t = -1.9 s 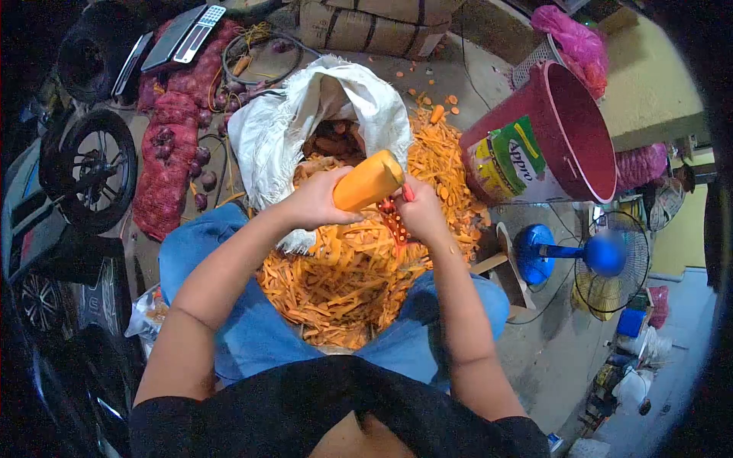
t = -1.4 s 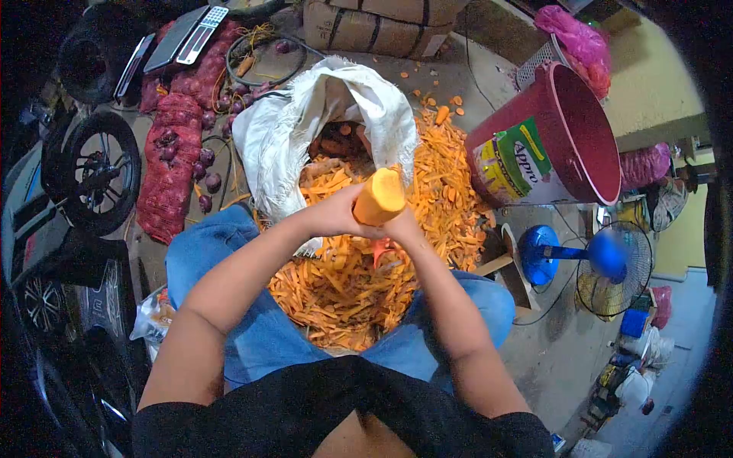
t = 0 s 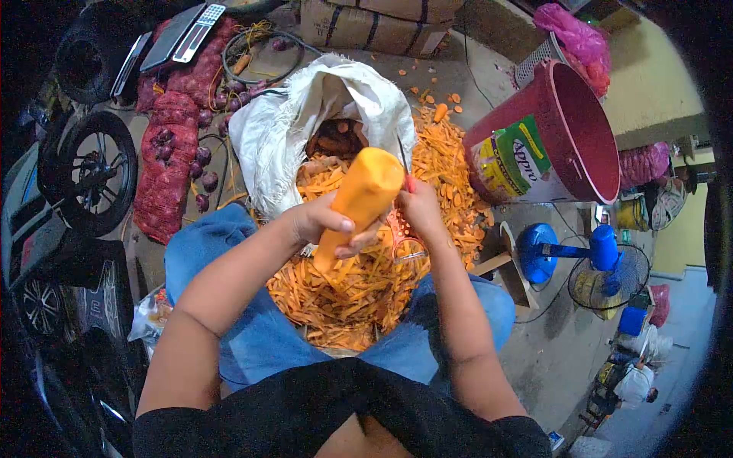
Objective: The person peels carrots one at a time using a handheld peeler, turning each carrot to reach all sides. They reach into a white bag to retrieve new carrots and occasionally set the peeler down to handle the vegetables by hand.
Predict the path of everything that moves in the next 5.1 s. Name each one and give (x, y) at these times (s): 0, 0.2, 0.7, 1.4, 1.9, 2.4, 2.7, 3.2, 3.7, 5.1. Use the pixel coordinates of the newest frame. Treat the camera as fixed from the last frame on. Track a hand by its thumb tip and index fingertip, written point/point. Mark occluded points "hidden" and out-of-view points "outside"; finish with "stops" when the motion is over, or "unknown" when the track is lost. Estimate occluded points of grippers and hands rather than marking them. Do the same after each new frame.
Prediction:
large peeled carrot: (359, 206) (346, 201) (375, 234) (372, 193) (375, 181) (379, 190) (378, 194) (355, 204) (342, 249) hidden
orange plastic peeler: (402, 234) (397, 221) (404, 221) (416, 222) (408, 232) (407, 232) (405, 233) (393, 226) (548, 213) (500, 174)
red-handled knife: (408, 176) (408, 177) (406, 183) (430, 184) (403, 200) (408, 199) (409, 190) (397, 183) (597, 210) (545, 151)
left hand: (350, 233)/(387, 221) (332, 211)/(371, 211) (357, 259)/(396, 257) (376, 224)/(388, 201) (376, 216)/(387, 182) (371, 218)/(381, 182) (371, 228)/(377, 192) (359, 240)/(374, 210) (327, 248)/(329, 239) (298, 129)/(294, 130)
right hand: (393, 189)/(392, 196) (397, 180)/(396, 184) (392, 197)/(394, 199) (416, 194)/(421, 187) (404, 207)/(417, 199) (399, 205)/(408, 194) (397, 201)/(396, 196) (396, 193)/(396, 197) (577, 194)/(570, 189) (519, 145)/(514, 148)

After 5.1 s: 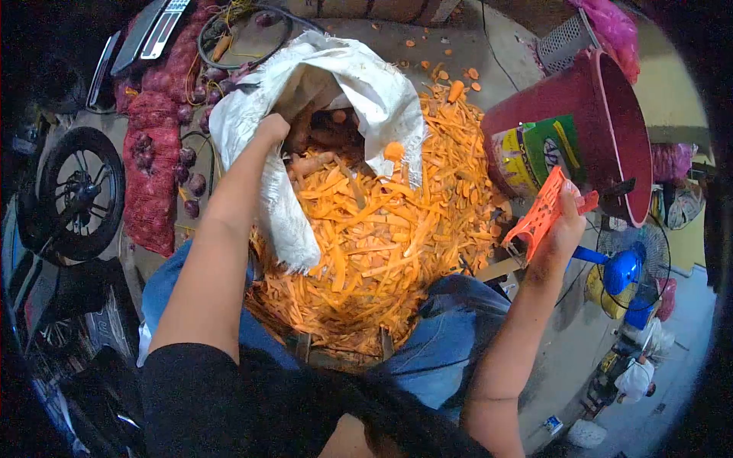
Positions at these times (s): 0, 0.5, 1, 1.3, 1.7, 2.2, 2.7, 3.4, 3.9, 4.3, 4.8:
short thick carrot: hidden hidden hidden hidden (345, 134) (391, 211) (363, 278) (382, 298) (392, 298) (377, 282) (377, 279)
orange plastic peeler: (538, 216) (531, 197) (526, 200) (522, 211) (516, 210) (480, 229) (387, 256) (448, 207) (461, 223) (387, 263) (387, 271)
red-handled knife: (599, 197) (589, 174) (584, 177) (576, 187) (573, 187) (543, 200) (457, 212) (506, 193) (523, 211) (452, 226) (458, 239)
left hand: (284, 126)/(280, 125) (311, 137)/(304, 132) (348, 122)/(349, 109) (344, 123)/(340, 109) (329, 122)/(329, 108) (379, 181)/(414, 191) (355, 242)/(394, 247) (373, 258)/(399, 267) (388, 262)/(412, 274) (372, 232)/(400, 243) (370, 218)/(403, 230)
right hand: (568, 182)/(560, 183) (557, 165)/(552, 166) (554, 169)/(549, 168) (551, 178)/(545, 179) (549, 178)/(541, 177) (521, 190)/(506, 197) (430, 204)/(416, 210) (495, 178)/(483, 180) (520, 189)/(490, 191) (437, 215)/(425, 221) (437, 229)/(427, 224)

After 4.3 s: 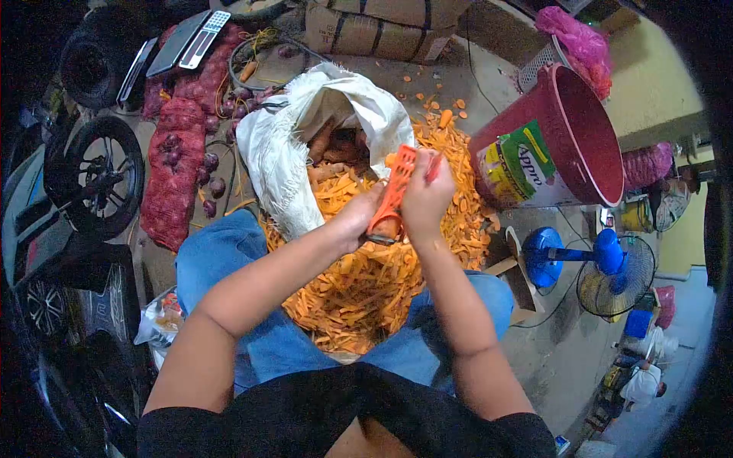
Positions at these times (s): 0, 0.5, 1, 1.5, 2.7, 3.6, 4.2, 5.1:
short thick carrot: (385, 227) (385, 226) (381, 226) (376, 214) (389, 227) (380, 213) (386, 210) (390, 208)
orange plastic peeler: (394, 192) (395, 195) (393, 196) (395, 195) (421, 181) (395, 196) (405, 189) (451, 171)
red-handled knife: (436, 163) (440, 168) (440, 168) (441, 170) (464, 160) (446, 171) (454, 163) (506, 159)
right hand: (425, 153)/(419, 163) (426, 158)/(420, 162) (429, 156)/(424, 167) (440, 154)/(430, 160) (454, 148)/(447, 151) (438, 155)/(432, 160) (440, 151)/(431, 158) (482, 146)/(469, 153)

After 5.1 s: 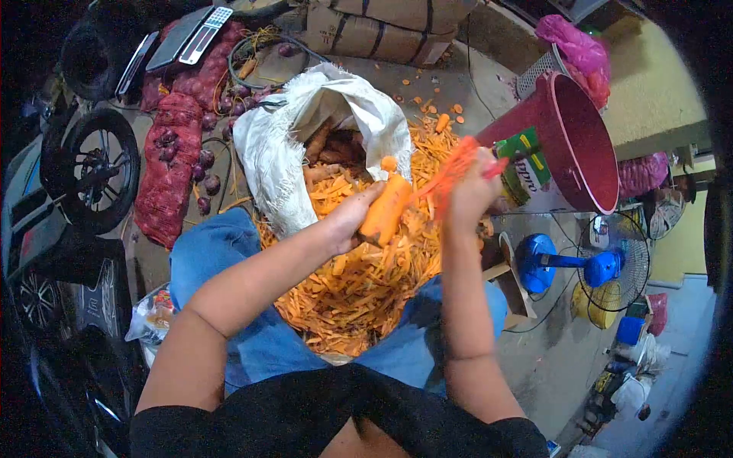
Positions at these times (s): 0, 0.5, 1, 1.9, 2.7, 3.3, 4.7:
short thick carrot: (386, 211) (387, 217) (387, 215) (374, 205) (376, 222) (368, 176) (373, 213)
orange plastic peeler: (448, 175) (447, 175) (454, 173) (406, 184) (452, 170) (411, 221) (359, 256)
red-handled knife: (503, 165) (500, 165) (507, 164) (452, 153) (509, 168) (413, 190) hidden
left hand: (385, 187)/(405, 198) (389, 186)/(408, 202) (384, 188)/(403, 201) (370, 178)/(392, 189) (378, 184)/(399, 204) (381, 197)/(373, 173) (384, 241)/(391, 202)
right hand: (480, 152)/(466, 159) (477, 152)/(466, 156) (486, 152)/(474, 155) (416, 155)/(407, 163) (480, 155)/(472, 161) (412, 193)/(419, 190) (352, 198)/(347, 187)

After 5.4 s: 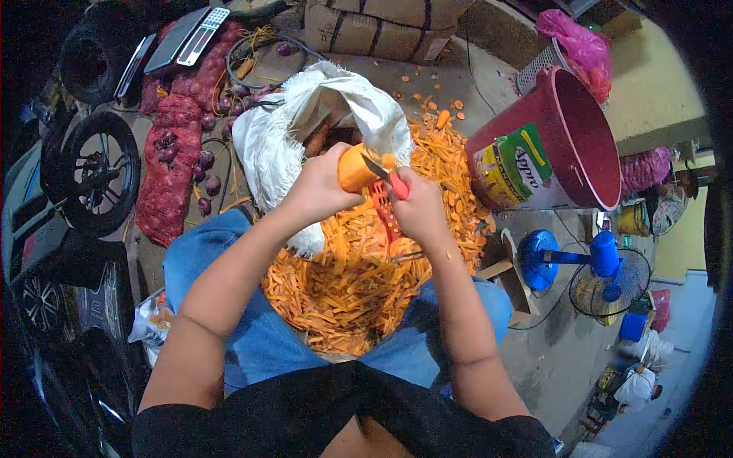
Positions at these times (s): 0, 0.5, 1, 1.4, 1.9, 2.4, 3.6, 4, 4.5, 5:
short thick carrot: (356, 168) (368, 195) (363, 219) (362, 221) (477, 193) hidden hidden hidden hidden hidden
large knobbly tapered carrot: hidden hidden hidden hidden hidden hidden (319, 139) (331, 135) (319, 129) (362, 197)
orange plastic peeler: (386, 214) (397, 228) (422, 200) (439, 181) (581, 221) (565, 207) (505, 179) (481, 176) (397, 211) (375, 241)
red-handled knife: (389, 177) (400, 188) (443, 167) (472, 153) (597, 231) (588, 214) (542, 157) (525, 149) (412, 168) (379, 185)
left hand: (360, 195)/(355, 157) (361, 220)/(371, 180) (362, 248)/(379, 197) (354, 240)/(366, 210) (462, 185)/(469, 180) (382, 137)/(377, 121) (320, 150)/(311, 147) (332, 130)/(340, 126) (337, 135)/(328, 111) (381, 205)/(382, 196)
right hand: (391, 187)/(396, 181) (389, 195)/(399, 188) (368, 196)/(370, 200) (449, 154)/(443, 156) (598, 211)/(590, 206) (582, 195)/(573, 191) (518, 154)/(516, 157) (500, 148)/(497, 150) (395, 180)/(387, 182) (376, 201)/(369, 197)

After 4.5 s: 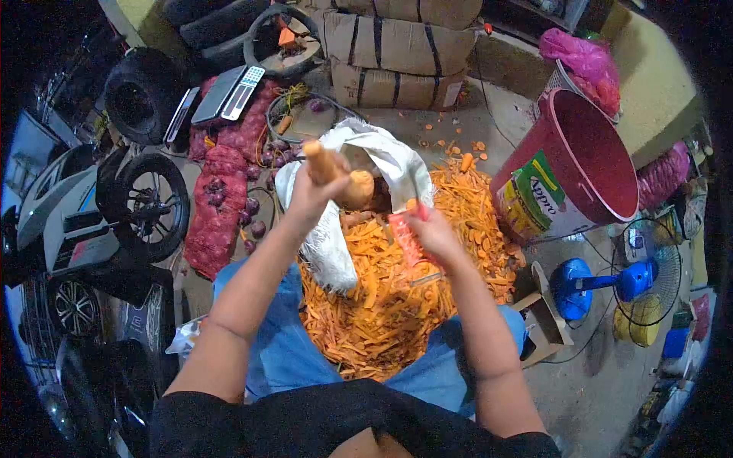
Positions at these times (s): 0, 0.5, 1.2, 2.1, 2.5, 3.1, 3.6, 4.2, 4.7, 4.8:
large knobbly tapered carrot: (334, 176) (366, 224) (368, 238) (375, 240) (371, 229) (383, 242) (350, 200) (371, 225) (382, 238) (387, 256)
orange plastic peeler: (409, 243) (390, 268) hidden hidden hidden hidden (390, 252) (430, 202) (395, 220) (423, 206)
red-handled knife: (419, 205) (392, 221) (384, 229) hidden hidden (392, 219) (400, 213) (465, 179) (431, 192) (456, 190)
left hand: (347, 180)/(341, 163) (382, 231)/(379, 222) (374, 263)/(387, 257) (379, 265)/(390, 244) (387, 254)/(393, 233) (396, 275)/(400, 264) (338, 167)/(343, 172) (368, 193)/(389, 201) (382, 204)/(401, 207) (389, 212)/(408, 226)
right hand: (405, 216)/(400, 219) (390, 235)/(385, 232) (380, 240)/(380, 234) (372, 242)/(377, 244) (369, 236)/(369, 238) (369, 234)/(375, 238) (386, 219)/(385, 229) (448, 174)/(436, 183) (412, 189)/(407, 201) (450, 184)/(443, 193)

